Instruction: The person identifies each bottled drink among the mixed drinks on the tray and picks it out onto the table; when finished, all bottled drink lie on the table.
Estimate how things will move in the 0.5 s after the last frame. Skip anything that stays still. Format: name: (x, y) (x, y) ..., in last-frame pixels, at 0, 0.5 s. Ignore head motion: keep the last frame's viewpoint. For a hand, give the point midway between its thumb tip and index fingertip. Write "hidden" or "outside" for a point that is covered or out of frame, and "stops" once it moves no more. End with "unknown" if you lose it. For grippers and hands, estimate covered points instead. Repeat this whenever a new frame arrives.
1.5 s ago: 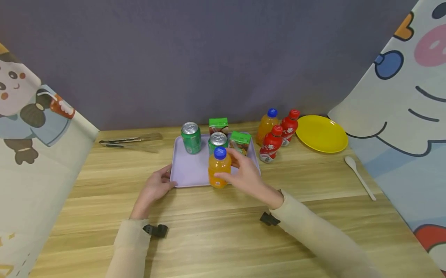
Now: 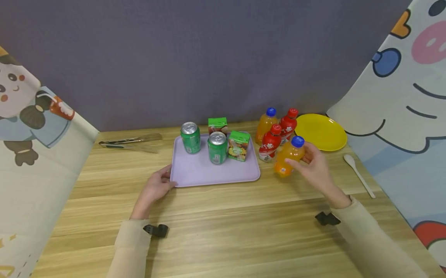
right hand: (294, 152) (299, 143)

